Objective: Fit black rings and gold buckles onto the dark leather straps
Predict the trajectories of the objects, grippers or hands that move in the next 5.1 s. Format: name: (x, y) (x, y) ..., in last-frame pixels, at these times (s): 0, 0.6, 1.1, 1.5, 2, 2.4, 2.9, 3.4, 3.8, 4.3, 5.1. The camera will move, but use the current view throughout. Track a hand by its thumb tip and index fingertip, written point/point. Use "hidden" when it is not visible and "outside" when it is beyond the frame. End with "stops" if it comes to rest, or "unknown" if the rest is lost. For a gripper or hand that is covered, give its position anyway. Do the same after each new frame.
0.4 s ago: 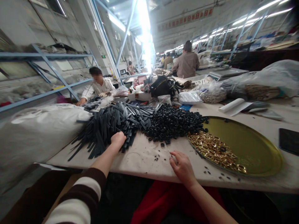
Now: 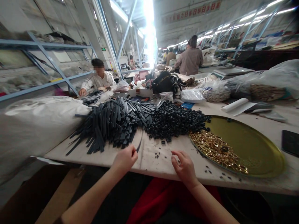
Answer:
dark leather strap: (140, 143) (149, 154) (159, 165) (150, 157) (153, 153) (165, 160) (170, 159) (171, 162) (182, 166) (176, 160) (173, 148)
small black ring: hidden hidden hidden hidden (166, 147) (174, 157) (177, 154) (177, 160) hidden hidden hidden
left hand: (134, 151)/(134, 154) (158, 166)/(160, 166) (159, 153)/(158, 156) (155, 152)/(158, 149) (153, 156)/(157, 150) (163, 160)/(166, 167) (168, 159)/(170, 166) (171, 162)/(170, 171) (176, 169)/(178, 162) (176, 162)/(174, 167) (177, 151)/(177, 154)

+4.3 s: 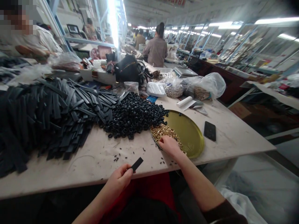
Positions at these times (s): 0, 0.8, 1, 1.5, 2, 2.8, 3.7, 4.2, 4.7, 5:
dark leather strap: (135, 166) (133, 153) (135, 160) (131, 184) (136, 175) (138, 172) (137, 172) (134, 153) (134, 148) (133, 157)
gold buckle: hidden (139, 156) (142, 160) (138, 178) (136, 177) (137, 174) hidden hidden hidden hidden
small black ring: hidden hidden hidden hidden hidden hidden hidden hidden (142, 144) (140, 153)
left hand: (134, 169)/(132, 174) (137, 157)/(137, 159) (138, 162)/(137, 169) (137, 183)/(138, 189) (136, 179)/(135, 186) (137, 175)/(135, 181) (137, 174)/(138, 173) (136, 153)/(135, 160) (136, 149)/(137, 156) (135, 159)/(136, 164)
right hand: (162, 141)/(162, 143) (139, 163)/(137, 151) (141, 162)/(142, 157) (139, 179)/(140, 175) (139, 172)/(139, 177) (138, 171)/(140, 173) (145, 157)/(143, 167) (152, 122)/(150, 121) (144, 144)/(142, 144) (140, 155)/(142, 153)

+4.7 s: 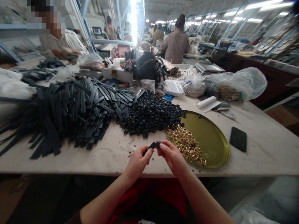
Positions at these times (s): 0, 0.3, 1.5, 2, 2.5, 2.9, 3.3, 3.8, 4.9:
dark leather strap: (150, 147) (149, 156) (153, 172) (150, 188) (148, 180) (145, 177) (149, 186) (149, 197) (150, 200)
gold buckle: hidden hidden (151, 174) (157, 188) (157, 176) hidden hidden hidden hidden
small black ring: (158, 144) (156, 154) hidden hidden (148, 180) (149, 176) hidden hidden hidden
left hand: (152, 150)/(152, 156) (150, 159)/(151, 165) (149, 172)/(146, 173) (152, 195)/(149, 191) (148, 187)/(149, 183) (149, 182)/(149, 177) (149, 191)/(152, 187) (146, 202)/(153, 188) (146, 203)/(151, 197)
right hand: (160, 145)/(159, 144) (157, 156)/(158, 154) (153, 168)/(151, 167) (156, 186)/(154, 189) (149, 179)/(151, 175) (151, 173)/(152, 174) (151, 188)/(151, 191) (152, 198)/(151, 196) (155, 198)/(151, 195)

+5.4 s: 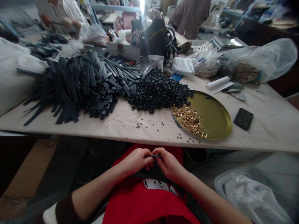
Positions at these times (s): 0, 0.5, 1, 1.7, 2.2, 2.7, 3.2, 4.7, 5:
dark leather strap: (155, 157) (150, 137) (141, 124) (143, 124) stops
dark leather strap: hidden hidden (129, 89) (146, 142) (137, 141) (132, 114) (146, 154) (153, 138) (153, 147)
small black ring: hidden hidden hidden hidden hidden (158, 113) (160, 133) (168, 139) (161, 145)
left hand: (152, 160)/(153, 164) (150, 142)/(153, 145) (128, 92)/(128, 93) (150, 145)/(152, 141) (143, 133)/(146, 130) (136, 117)/(136, 112) (152, 150)/(159, 154) (140, 145)/(141, 144) (149, 150)/(151, 148)
right hand: (157, 159)/(153, 155) (154, 138)/(149, 135) (150, 127)/(150, 124) (152, 128)/(152, 133) (152, 115)/(152, 114) (158, 114)/(158, 112) (163, 133)/(160, 132) (170, 138)/(169, 136) (162, 144)/(161, 143)

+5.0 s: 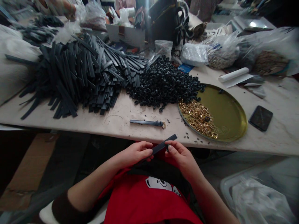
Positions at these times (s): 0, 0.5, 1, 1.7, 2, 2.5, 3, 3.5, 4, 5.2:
dark leather strap: (158, 148) (147, 156) (147, 154) (157, 144) (157, 144) (163, 148) (158, 125) (163, 126) (160, 126) (153, 131)
small black ring: (166, 147) (170, 143) (171, 140) (170, 140) (169, 141) hidden hidden hidden hidden hidden
gold buckle: hidden hidden hidden hidden hidden hidden hidden hidden (165, 130) (160, 137)
left hand: (153, 151)/(155, 148) (157, 148)/(160, 147) (156, 148)/(160, 147) (154, 147)/(158, 141) (156, 147)/(157, 151) (159, 152)/(158, 158) (158, 128)/(157, 134) (164, 126)/(162, 136) (166, 129)/(164, 132) (158, 135)/(157, 141)
right hand: (169, 147)/(166, 144) (172, 143)/(171, 139) (172, 139)/(171, 137) (172, 140)/(170, 137) (171, 142)/(170, 138) (164, 151)/(163, 145) (179, 123)/(178, 119) (189, 107)/(185, 109) (164, 131)/(164, 133) (160, 140)/(159, 128)

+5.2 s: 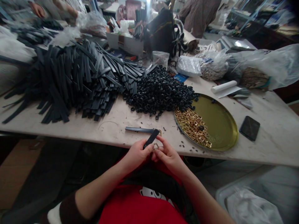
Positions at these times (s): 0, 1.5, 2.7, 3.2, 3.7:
dark leather strap: (149, 141) (153, 147) (158, 158) stops
gold buckle: (156, 147) (163, 141) (152, 159) stops
left hand: (155, 145)/(153, 151) (150, 150)/(152, 155) (156, 163)/(152, 167) (154, 161)/(149, 164) (152, 160)/(148, 165)
right hand: (156, 150)/(155, 137) (164, 142)/(165, 139) (157, 160)/(156, 161) (154, 165)/(155, 160) (154, 163)/(156, 161)

